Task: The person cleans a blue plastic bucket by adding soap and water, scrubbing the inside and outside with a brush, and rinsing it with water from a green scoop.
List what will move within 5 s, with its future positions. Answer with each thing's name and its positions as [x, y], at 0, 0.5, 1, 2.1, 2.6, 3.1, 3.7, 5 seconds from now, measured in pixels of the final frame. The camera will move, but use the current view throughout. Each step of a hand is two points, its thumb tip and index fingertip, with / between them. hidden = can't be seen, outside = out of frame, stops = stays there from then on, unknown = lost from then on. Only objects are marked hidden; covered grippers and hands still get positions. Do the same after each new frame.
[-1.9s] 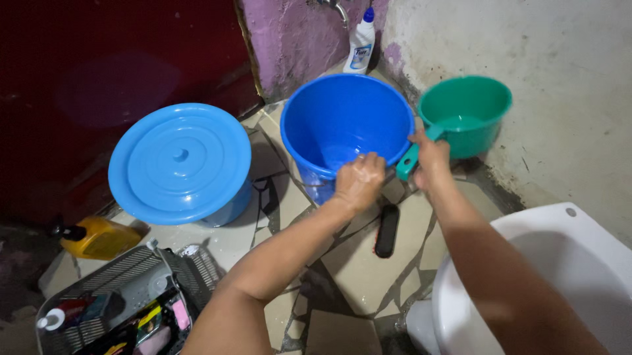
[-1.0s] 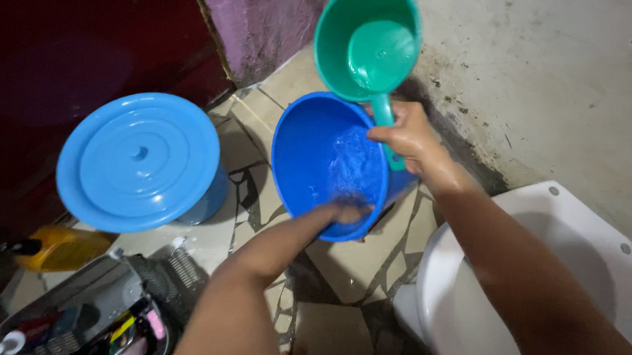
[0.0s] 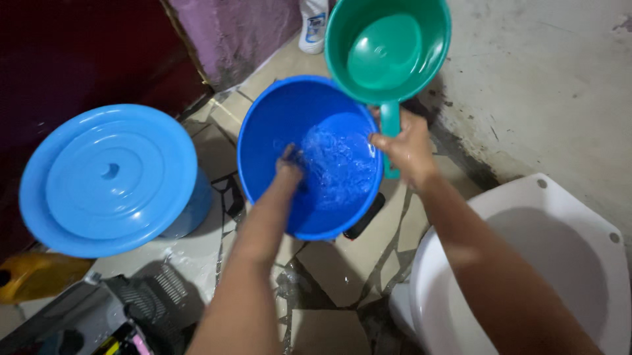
dark blue plastic bucket: [311, 158] [319, 131] [332, 141] [329, 125] [324, 119] stops
green plastic scoop: [387, 54] [409, 66] [317, 131] [306, 119] [192, 156] [245, 245] [246, 258] [246, 258]
yellow pump soap bottle: [39, 276] [39, 276] [39, 276] [39, 276] [39, 276] [39, 276] [39, 276] outside
left hand: [308, 167]/[305, 146] [250, 124]/[236, 95] [274, 123]/[272, 88] [253, 98]/[244, 94] [168, 131]/[168, 107] [228, 201]/[228, 199] [233, 196]/[234, 193] outside
right hand: [371, 139]/[372, 113] [384, 125]/[391, 118] [358, 162]/[359, 142] [345, 129]/[336, 149] [241, 208]/[243, 210] [266, 299]/[270, 291] [267, 265]/[283, 252] [158, 169]/[129, 195]

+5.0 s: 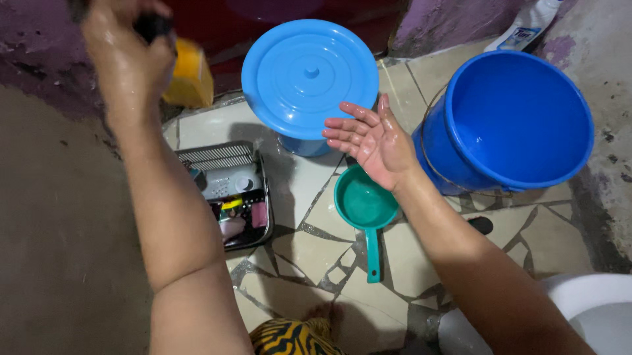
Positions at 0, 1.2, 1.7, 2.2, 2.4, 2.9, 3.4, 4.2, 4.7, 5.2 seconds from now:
dark blue plastic bucket: [507, 124] [507, 124] [507, 124] [507, 124] [507, 124] [507, 124] [507, 124] [517, 179] [513, 172] [525, 178]
yellow pump soap bottle: [184, 71] [307, 212] [310, 206] [302, 194] stops
left hand: [158, 45]/[155, 23] [327, 152]/[330, 132] [323, 151]/[318, 122] [382, 101]/[413, 94] [447, 86]/[480, 77] [503, 132]/[532, 136] [494, 78]/[521, 92] [493, 117]/[530, 105] [477, 127]/[530, 100] [486, 146]/[543, 111]
right hand: [389, 96]/[340, 107] [355, 165]/[320, 163] [354, 163]/[317, 158] [399, 115]/[402, 88] [468, 94]/[483, 73] [479, 127]/[506, 93] [487, 142]/[480, 122] [430, 179]/[439, 168] [441, 195]/[447, 183] [456, 190]/[468, 175]

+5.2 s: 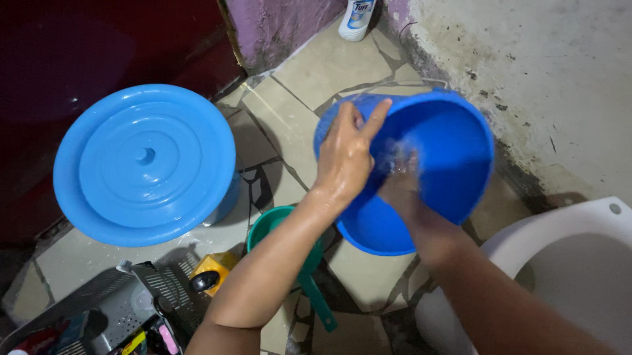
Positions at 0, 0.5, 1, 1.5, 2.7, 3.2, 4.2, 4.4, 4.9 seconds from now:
dark blue plastic bucket: [407, 168] [399, 170] [385, 148] [395, 165] [361, 85] [363, 127] [390, 170] [393, 163] [392, 160]
left hand: [358, 151]/[388, 103] [349, 153]/[377, 105] [327, 134]/[347, 86] [338, 150]/[369, 113] [305, 112]/[281, 73] [360, 100]/[360, 98] [372, 177]/[367, 156] [399, 196]/[395, 175] [400, 199]/[399, 177]
right hand: [370, 178]/[374, 159] [349, 181]/[354, 162] [331, 179]/[338, 157] [376, 169]/[377, 154] [392, 133]/[433, 119] [418, 90]/[414, 51] [435, 125]/[421, 89] [439, 119]/[428, 81] [434, 119]/[424, 80]

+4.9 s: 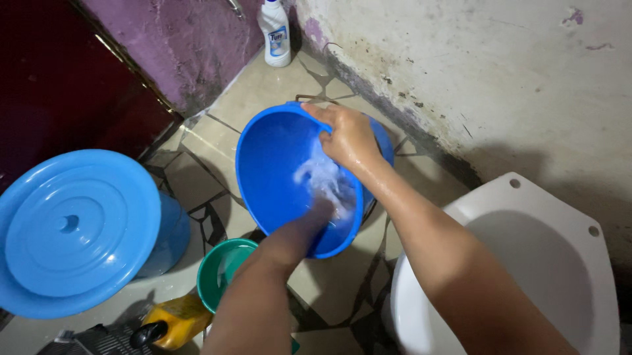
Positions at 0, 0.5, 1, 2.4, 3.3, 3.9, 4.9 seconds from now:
dark blue plastic bucket: [308, 177] [320, 157] [326, 170] [307, 180] [299, 179] [323, 144] [308, 132]
left hand: [346, 206]/[343, 185] [276, 163]/[275, 128] [323, 68]/[320, 70] [320, 197]/[314, 188] [370, 194]/[363, 192] [330, 203]/[316, 191] [242, 68]/[233, 70]
right hand: [325, 136]/[303, 106] [356, 111]/[341, 82] [365, 118]/[350, 94] [337, 132]/[313, 102] [328, 146]/[308, 111] [351, 134]/[355, 104] [272, 63]/[298, 41]

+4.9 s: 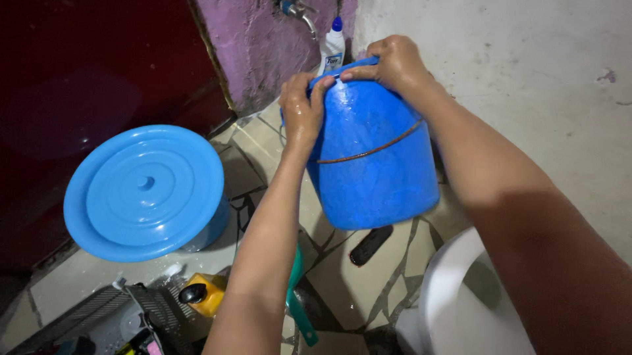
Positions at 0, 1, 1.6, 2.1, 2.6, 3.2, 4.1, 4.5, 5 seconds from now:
dark blue plastic bucket: [367, 146] [407, 80] [417, 145] [410, 91] [411, 107] [364, 160] [359, 99] [371, 86] [389, 53]
left hand: [328, 83]/[318, 83] [273, 109]/[279, 109] [282, 117]/[285, 121] [279, 126]/[279, 125] [350, 110]/[314, 59] [324, 106]/[314, 107] [316, 57]/[305, 68] [312, 46]/[306, 58] [326, 12]/[319, 26]
right hand: [348, 83]/[373, 69] [447, 2]/[461, 14] [447, 72]/[474, 88] [350, 54]/[378, 28] [391, 87]/[429, 58] [398, 92]/[404, 67] [448, 125]/[444, 92] [452, 149]/[443, 122] [501, 194]/[492, 176]

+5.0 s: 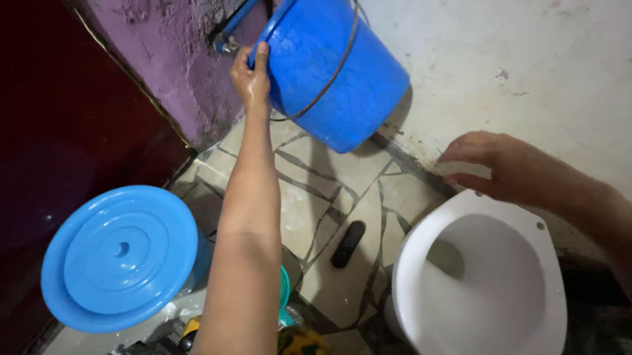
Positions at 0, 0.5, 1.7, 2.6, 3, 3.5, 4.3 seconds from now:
dark blue plastic bucket: [331, 69] [329, 88] [354, 112] [325, 176] [356, 132] [301, 145] [307, 129]
green plastic scoop: [283, 291] [283, 291] [283, 291] [283, 291] [283, 291] [283, 291] [265, 284]
left hand: [263, 43]/[260, 56] [263, 62]/[252, 76] [312, 60]/[293, 70] [392, 146]/[405, 128] [332, 138]/[332, 122] [231, 105]/[221, 95] [239, 267]/[237, 258]
right hand: [447, 186]/[438, 170] [477, 233]/[473, 211] [486, 226]/[478, 203] [378, 162]/[374, 184] [426, 129]/[406, 141] [345, 118]/[345, 128] [304, 158]/[314, 151]

